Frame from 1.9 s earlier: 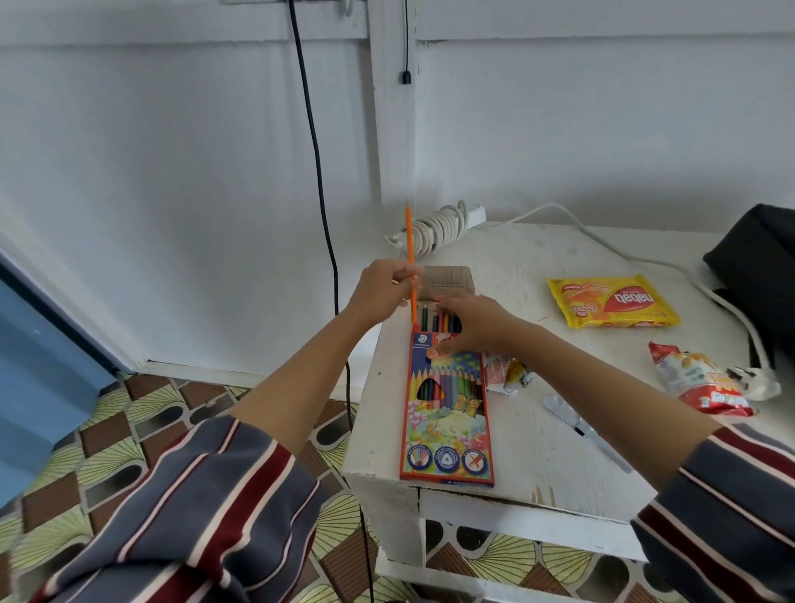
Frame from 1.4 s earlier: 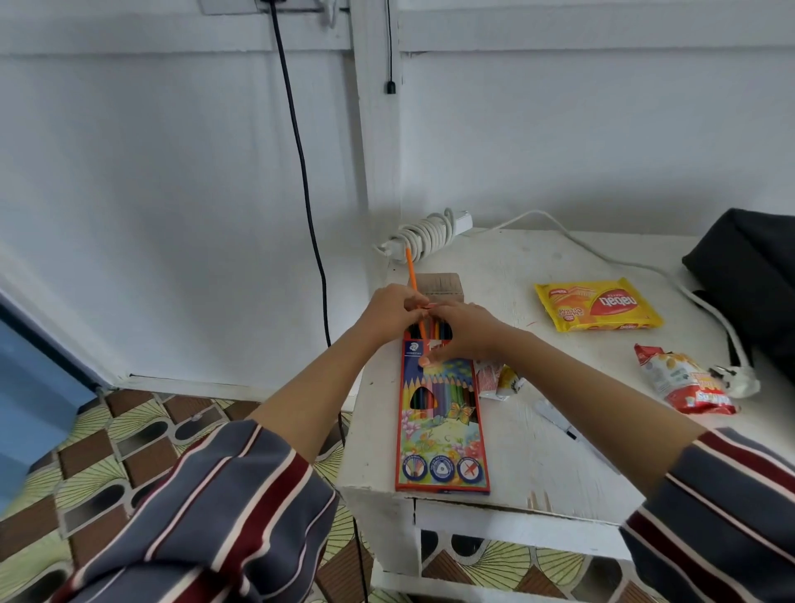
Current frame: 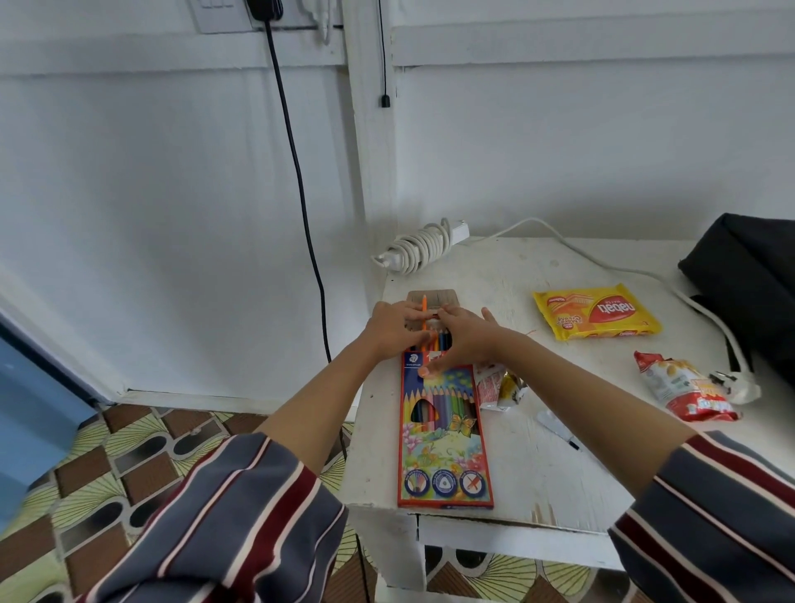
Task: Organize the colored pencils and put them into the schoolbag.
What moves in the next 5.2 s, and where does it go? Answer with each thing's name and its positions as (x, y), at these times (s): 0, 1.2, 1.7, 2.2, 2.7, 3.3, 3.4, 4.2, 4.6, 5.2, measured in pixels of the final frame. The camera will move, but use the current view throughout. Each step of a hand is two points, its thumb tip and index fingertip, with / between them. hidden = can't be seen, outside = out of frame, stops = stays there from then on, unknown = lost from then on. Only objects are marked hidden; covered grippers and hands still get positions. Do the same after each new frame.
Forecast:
left hand: (434, 330)/(432, 311) (425, 326)/(422, 330) (492, 284)/(499, 267) (792, 292)/(792, 265) outside outside outside outside outside outside
right hand: (419, 369)/(435, 306) (419, 367)/(435, 310) (512, 290)/(506, 271) outside/(794, 265) outside outside outside outside outside outside

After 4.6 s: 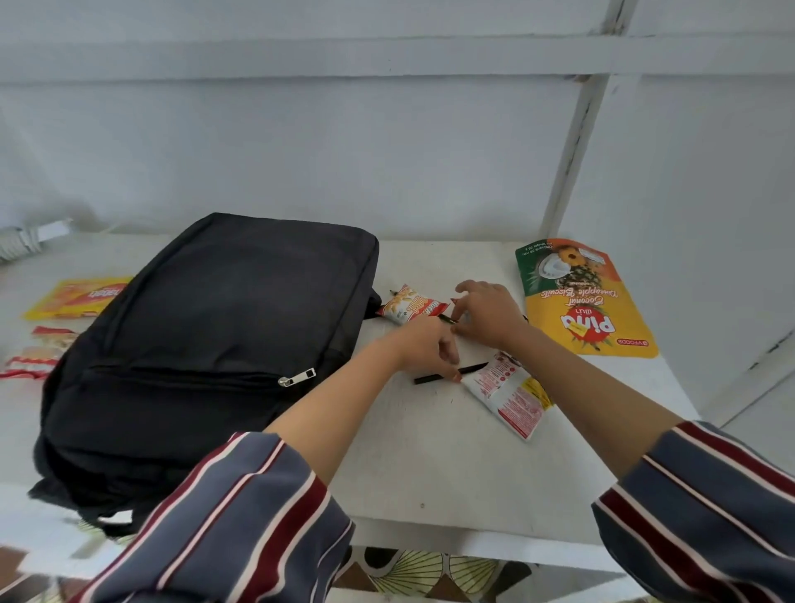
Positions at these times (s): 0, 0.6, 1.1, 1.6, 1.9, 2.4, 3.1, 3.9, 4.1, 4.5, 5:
black colored pencil: (462, 370) (456, 360) (436, 329) (322, 259) (158, 233) outside outside outside outside outside outside
green colored pencil: (450, 321) (465, 319) (484, 280) (358, 241) (181, 224) outside outside outside outside outside hidden
left hand: (461, 374)/(457, 366) (446, 367)/(447, 358) (418, 334)/(449, 334) (320, 290)/(334, 260) (157, 266)/(174, 234) outside outside outside outside outside outside
right hand: (450, 320)/(449, 313) (465, 309)/(469, 308) (510, 301)/(484, 298) (373, 275)/(362, 254) (206, 266)/(197, 234) outside outside outside outside outside outside

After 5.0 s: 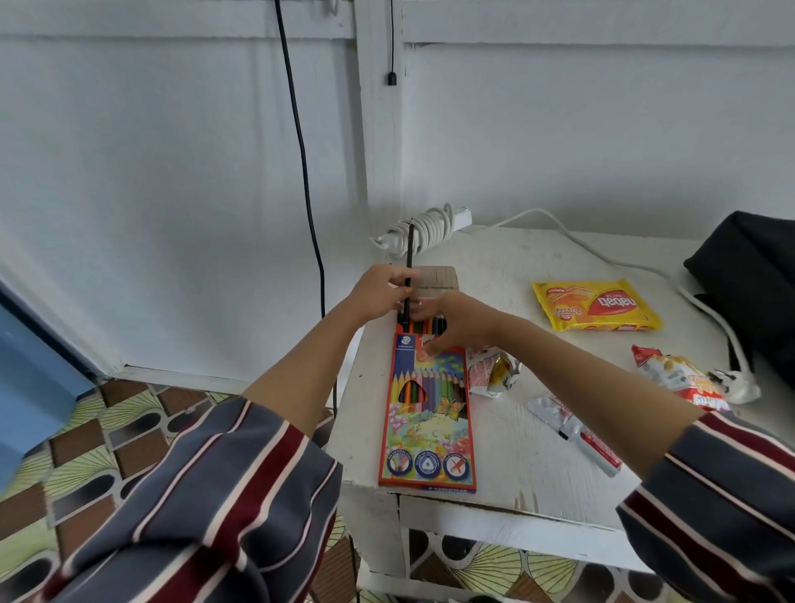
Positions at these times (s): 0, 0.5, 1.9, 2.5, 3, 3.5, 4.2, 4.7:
black colored pencil: (409, 274) (414, 270) (417, 290) (428, 292) (421, 301) (422, 323) hidden hidden
left hand: (405, 289)/(417, 271) (413, 288)/(422, 267) (426, 318)/(422, 283) (421, 332)/(425, 302) stops
right hand: (416, 351)/(408, 312) (421, 333)/(417, 292) (410, 294)/(413, 289) (405, 296)/(422, 286) (413, 310)/(415, 280) (414, 318)/(409, 305) (421, 342)/(418, 301) (420, 333)/(417, 302)

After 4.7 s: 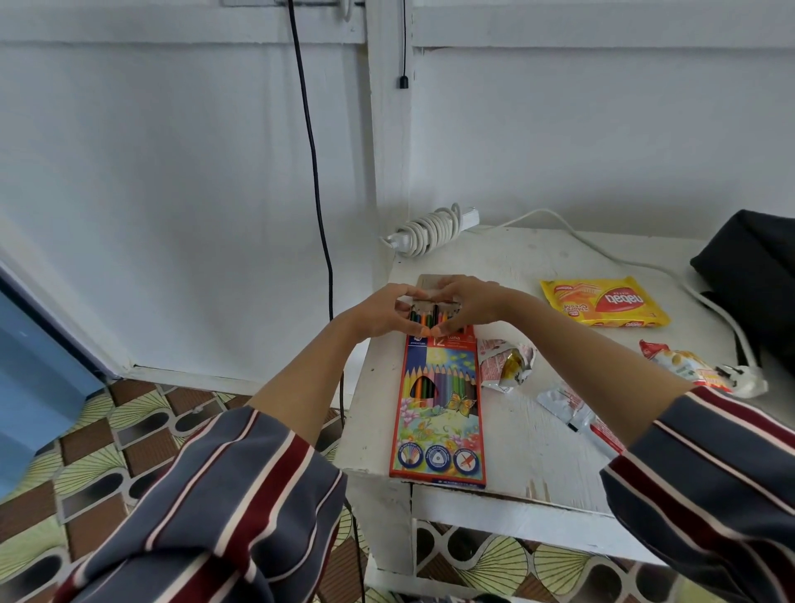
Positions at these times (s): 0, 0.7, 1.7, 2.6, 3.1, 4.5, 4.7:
red colored pencil box: (439, 392) (439, 392) (438, 389) (436, 388) (415, 356) (437, 304) (438, 305)
left hand: (429, 330)/(429, 300) (430, 331)/(431, 300) (430, 312)/(419, 280) (434, 349)/(427, 302) (438, 326)/(442, 273) (468, 318)/(465, 254) (471, 319)/(471, 251)
right hand: (430, 329)/(426, 300) (425, 320)/(440, 304) (465, 286)/(473, 260) (456, 314)/(445, 296) (480, 303)/(469, 286) (493, 281)/(491, 280) (492, 284)/(494, 280)

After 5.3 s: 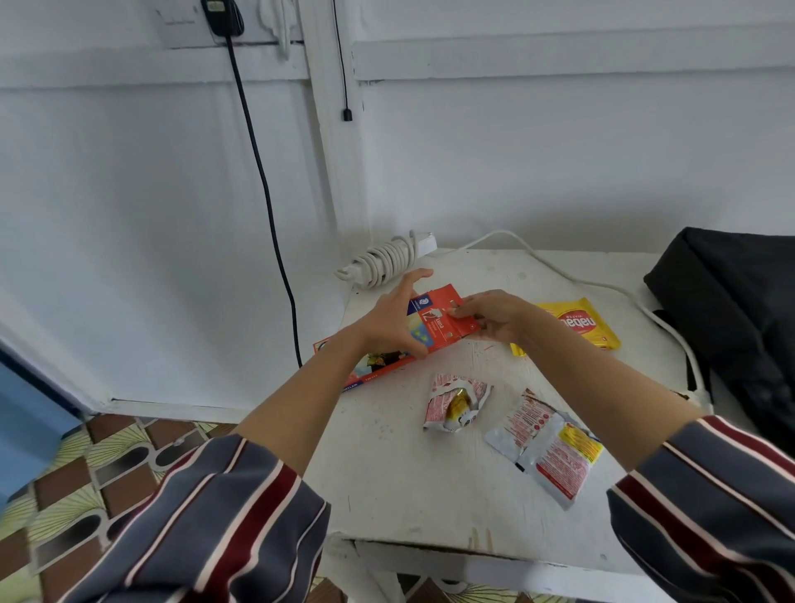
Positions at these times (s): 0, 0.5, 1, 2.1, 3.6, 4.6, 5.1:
red colored pencil box: (397, 336) (396, 319) (458, 299) outside outside outside outside
black backpack: (733, 323) (733, 323) (733, 323) (733, 323) outside outside outside
left hand: (433, 351)/(432, 277) (425, 333)/(396, 287) (468, 295)/(458, 253) outside outside outside outside
right hand: (446, 312)/(451, 309) (439, 296)/(448, 266) (489, 284)/(487, 267) outside outside outside outside

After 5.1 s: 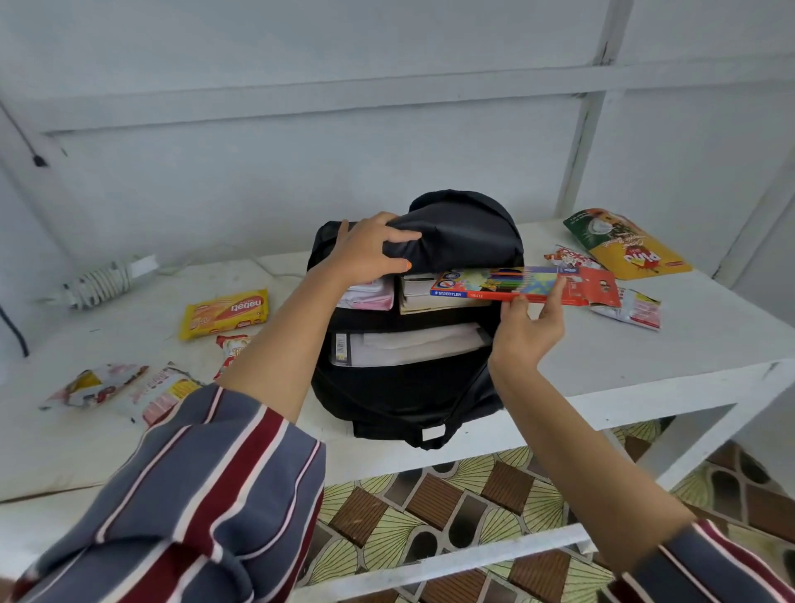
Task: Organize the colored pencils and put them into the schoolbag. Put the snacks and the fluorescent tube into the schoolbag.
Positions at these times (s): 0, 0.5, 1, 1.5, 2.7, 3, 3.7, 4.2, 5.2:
red colored pencil box: (524, 286) (480, 289) (476, 295) (467, 289) (466, 282) (465, 282) (467, 279) hidden hidden
black backpack: (416, 317) (414, 318) (415, 318) (415, 320) (415, 320) (415, 322) (414, 321) (411, 323) (436, 275)
left hand: (411, 259)/(422, 232) (412, 258)/(422, 233) (410, 258)/(421, 233) (412, 260)/(422, 233) (409, 266)/(420, 236) (410, 266)/(421, 237) (408, 268)/(419, 240) (434, 245)/(405, 287) (621, 241)/(602, 226)
right hand: (519, 297)/(558, 279) (448, 308)/(463, 281) (504, 301)/(524, 288) (477, 295)/(487, 290) (460, 334)/(452, 314) (449, 303)/(443, 283) (461, 304)/(446, 277) (526, 330)/(512, 320) (669, 242)/(661, 226)

